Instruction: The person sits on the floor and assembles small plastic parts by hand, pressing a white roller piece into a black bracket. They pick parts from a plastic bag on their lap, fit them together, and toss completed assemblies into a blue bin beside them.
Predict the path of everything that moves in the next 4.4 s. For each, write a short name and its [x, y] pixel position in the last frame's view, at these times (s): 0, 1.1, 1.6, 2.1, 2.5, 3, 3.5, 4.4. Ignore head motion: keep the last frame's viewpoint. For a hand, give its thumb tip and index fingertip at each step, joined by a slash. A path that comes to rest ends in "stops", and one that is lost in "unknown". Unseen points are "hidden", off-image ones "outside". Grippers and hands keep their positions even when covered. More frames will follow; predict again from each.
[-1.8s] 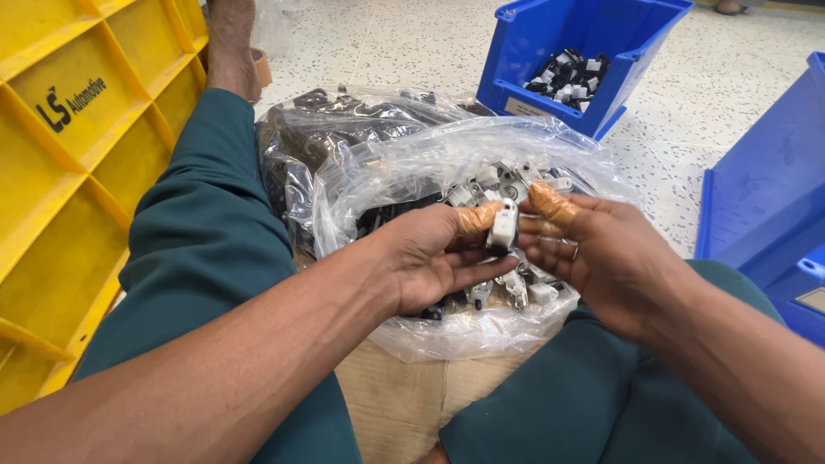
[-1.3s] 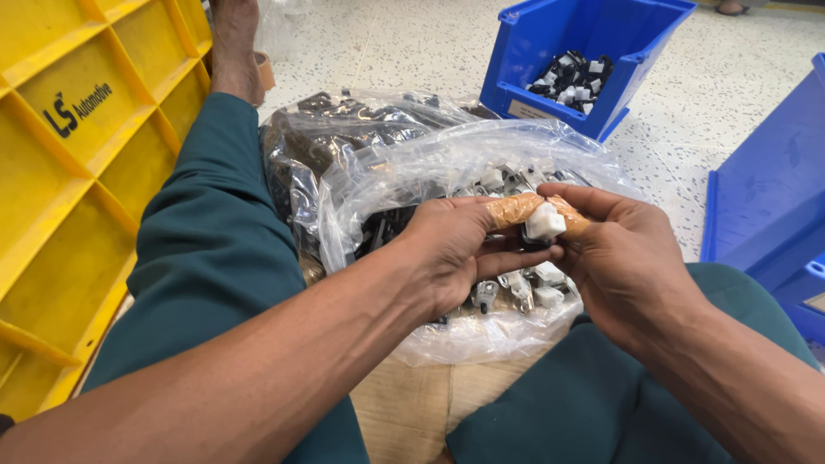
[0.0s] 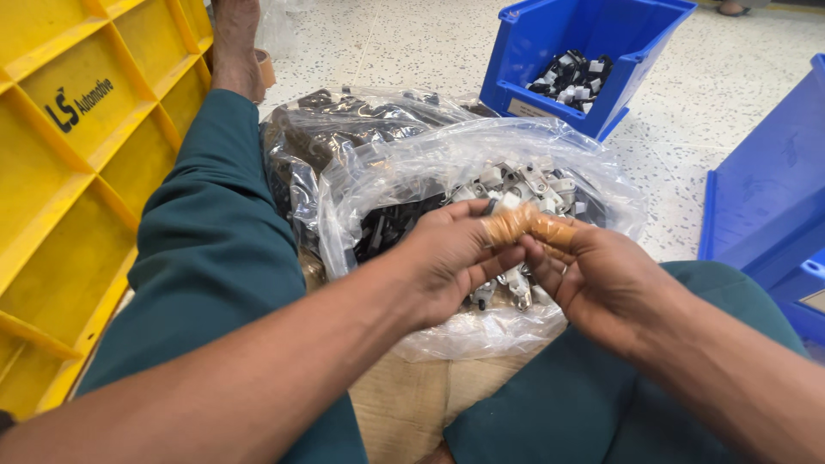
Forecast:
black and white plastic assembly: [508, 206] [519, 238] [628, 4] hidden hidden hidden hidden hidden
black plastic bracket: hidden hidden [472, 236] [472, 212] [448, 217] [488, 225] [499, 215] [525, 196]
white roller piece: hidden hidden hidden [487, 290] [489, 263] [513, 202] [517, 207] [538, 209]
left hand: [516, 217]/[506, 207] [532, 262]/[540, 256] [453, 238]/[438, 221] [451, 220]/[456, 208] [454, 198]/[462, 194] [485, 209]/[496, 224] [491, 194]/[507, 200] [497, 215]/[516, 184]
right hand: [545, 227]/[523, 226] [529, 228]/[510, 222] [665, 36]/[629, 67] [510, 286]/[510, 255] [505, 278]/[503, 270] [538, 231]/[535, 217] [532, 236]/[538, 231] [557, 217]/[533, 217]

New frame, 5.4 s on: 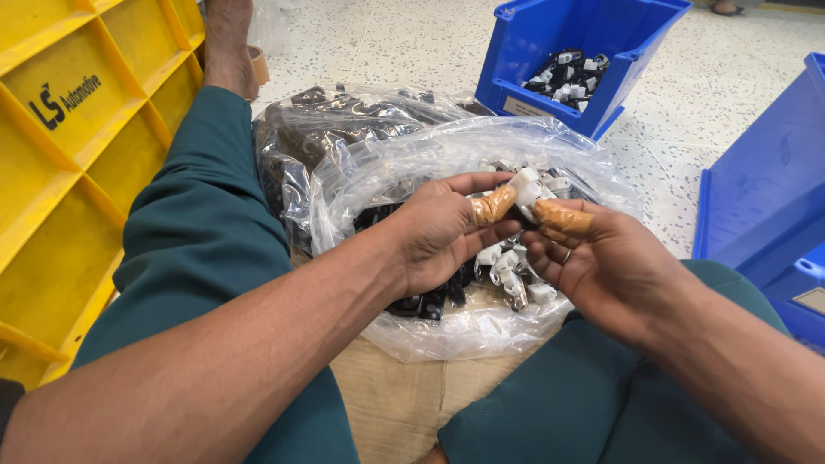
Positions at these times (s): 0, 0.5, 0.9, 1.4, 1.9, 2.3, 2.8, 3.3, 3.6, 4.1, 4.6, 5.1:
black plastic bracket: [523, 215] [531, 232] [550, 221] [548, 238] [534, 259] [539, 257] [544, 255] [550, 252] [551, 250] [623, 16] hidden hidden
white roller piece: [526, 188] [530, 212] [564, 202] [558, 220] [546, 242] [513, 209] [523, 205] [528, 224] [526, 225] [641, 6] hidden hidden
left hand: [510, 195]/[518, 180] [514, 190]/[529, 205] [529, 187]/[546, 194] [534, 192]/[551, 206] [534, 215]/[541, 227] [526, 225]/[513, 216] [528, 226]/[544, 224] [545, 246]/[543, 243] [539, 246]/[546, 243] [434, 234]/[429, 226] [458, 296]/[439, 251] [407, 272]/[412, 262]
right hand: [551, 207]/[537, 209] [555, 188]/[534, 199] [580, 193]/[554, 184] [560, 174]/[530, 174] [543, 188]/[522, 211] [550, 225]/[531, 224] [553, 206]/[540, 216] [550, 212]/[528, 211] [553, 214]/[527, 215] [668, 66]/[632, 88] [451, 219]/[458, 204] [453, 225]/[447, 200]

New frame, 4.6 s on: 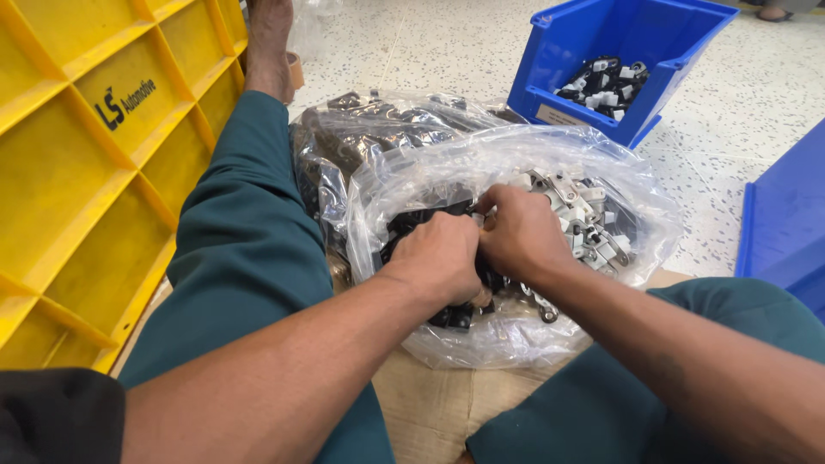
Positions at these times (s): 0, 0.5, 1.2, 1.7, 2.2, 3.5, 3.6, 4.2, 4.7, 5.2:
black plastic bracket: hidden hidden [486, 223] [498, 229] [531, 198] [538, 208] [540, 210] [542, 229] [553, 221] [565, 238]
white roller piece: hidden hidden [529, 196] [525, 227] [550, 201] [545, 176] [547, 178] [537, 209] [565, 201] [576, 218]
left hand: [480, 303]/[462, 257] [429, 277]/[434, 267] [486, 212]/[483, 224] [495, 209]/[510, 217] [519, 204]/[531, 200] [531, 193]/[536, 183] [534, 188]/[542, 172] [521, 200]/[533, 197] [548, 178]/[556, 185] [555, 195]/[565, 205]
right hand: [476, 226]/[483, 210] [477, 231]/[472, 206] [533, 216]/[532, 187] [533, 245]/[528, 209] [561, 217]/[548, 189] [566, 204]/[560, 191] [573, 207]/[562, 198] [562, 189]/[547, 193] [592, 171]/[559, 172] [588, 159]/[555, 176]

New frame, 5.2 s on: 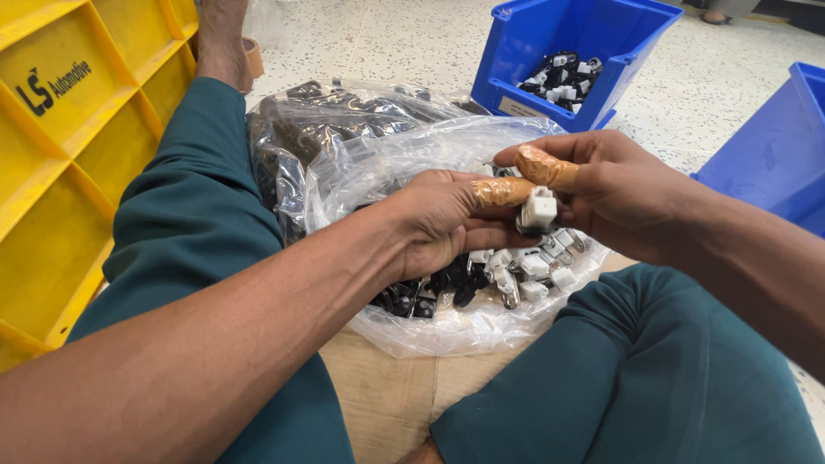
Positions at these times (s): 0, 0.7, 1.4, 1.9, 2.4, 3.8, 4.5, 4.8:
black plastic bracket: [528, 228] [492, 195] [540, 236] [546, 240] [547, 227] hidden hidden hidden
white roller piece: [539, 209] [507, 191] [512, 209] [526, 210] [523, 200] hidden hidden hidden
black plastic bracket: hidden hidden hidden hidden hidden hidden [442, 219] [465, 231]
left hand: [519, 186]/[529, 196] [520, 203]/[515, 195] [517, 228]/[536, 229] [533, 237]/[544, 230] [539, 224]/[547, 216] [447, 270]/[433, 249] [436, 200]/[443, 205] [461, 215]/[461, 218]
right hand: [549, 151]/[519, 168] [542, 202]/[523, 200] [546, 210]/[533, 217] [551, 211]/[534, 204] [548, 190]/[530, 191] [520, 279]/[535, 247] [521, 238]/[518, 236] [529, 232]/[533, 207]

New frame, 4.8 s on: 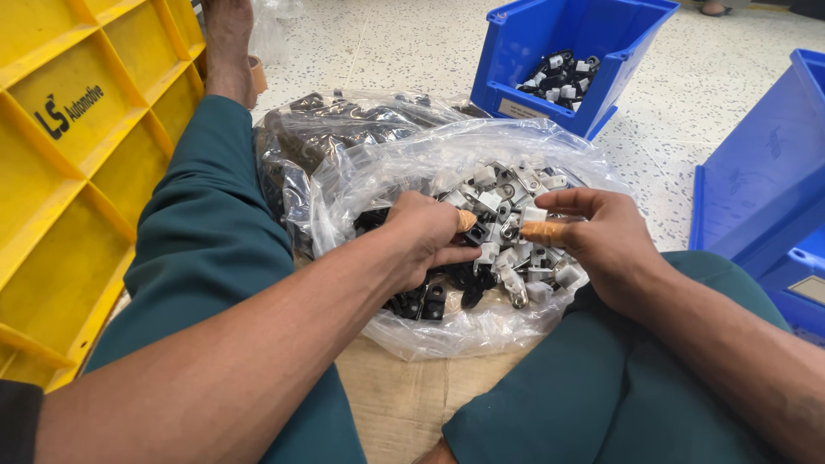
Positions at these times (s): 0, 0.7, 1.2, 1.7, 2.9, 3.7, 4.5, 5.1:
black plastic bracket: [472, 233] [473, 234] [496, 201] [490, 220] [495, 265] [515, 257] [537, 268] [482, 205]
white roller piece: [532, 218] [491, 230] [513, 206] [509, 213] [503, 247] [519, 239] [542, 249] [496, 192]
left hand: [466, 217]/[467, 221] [463, 218]/[469, 214] [492, 209]/[496, 203] [470, 218]/[479, 224] [496, 224]/[505, 238] [498, 218]/[508, 223] [522, 228]/[535, 237] [500, 214]/[486, 200]
right hand: [536, 232]/[539, 207] [488, 246]/[493, 224] [524, 220]/[507, 199] [516, 229]/[505, 211] [522, 217]/[507, 209] [531, 216]/[519, 204] [520, 207]/[496, 215] [528, 217]/[511, 216]

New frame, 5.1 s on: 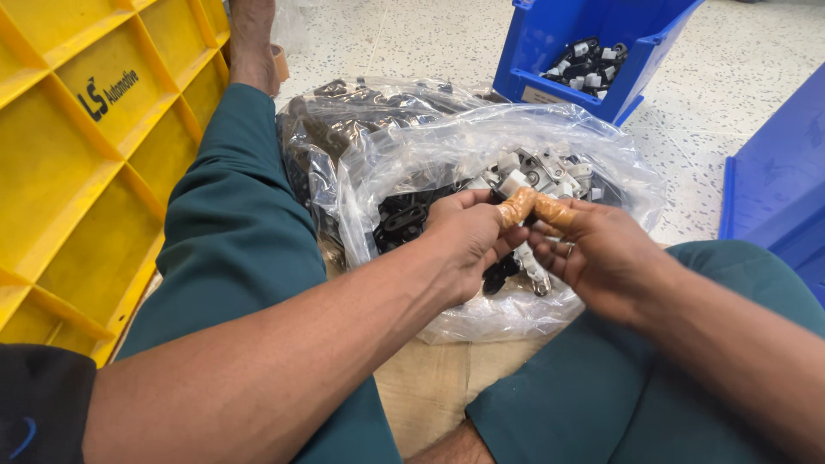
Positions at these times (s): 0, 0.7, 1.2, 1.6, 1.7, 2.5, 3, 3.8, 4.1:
black plastic bracket: [500, 197] [534, 216] [561, 231] [567, 225] [562, 220] [545, 211] [559, 230] outside hidden
white roller piece: [514, 184] [523, 191] [539, 204] [544, 201] [539, 199] [526, 196] [540, 207] outside hidden
left hand: [518, 206]/[504, 192] [538, 208]/[539, 201] [554, 227]/[558, 218] [559, 224]/[562, 208] [558, 223]/[559, 203] [544, 215]/[536, 191] [555, 231]/[573, 198] [425, 210]/[414, 192] [404, 227]/[414, 213]
right hand: [547, 209]/[530, 208] [548, 193]/[535, 200] [558, 191]/[542, 193] [563, 186]/[542, 182] [560, 187]/[541, 183] [575, 201]/[543, 201] [564, 194]/[553, 195] [687, 41]/[664, 55] [614, 153]/[606, 156]

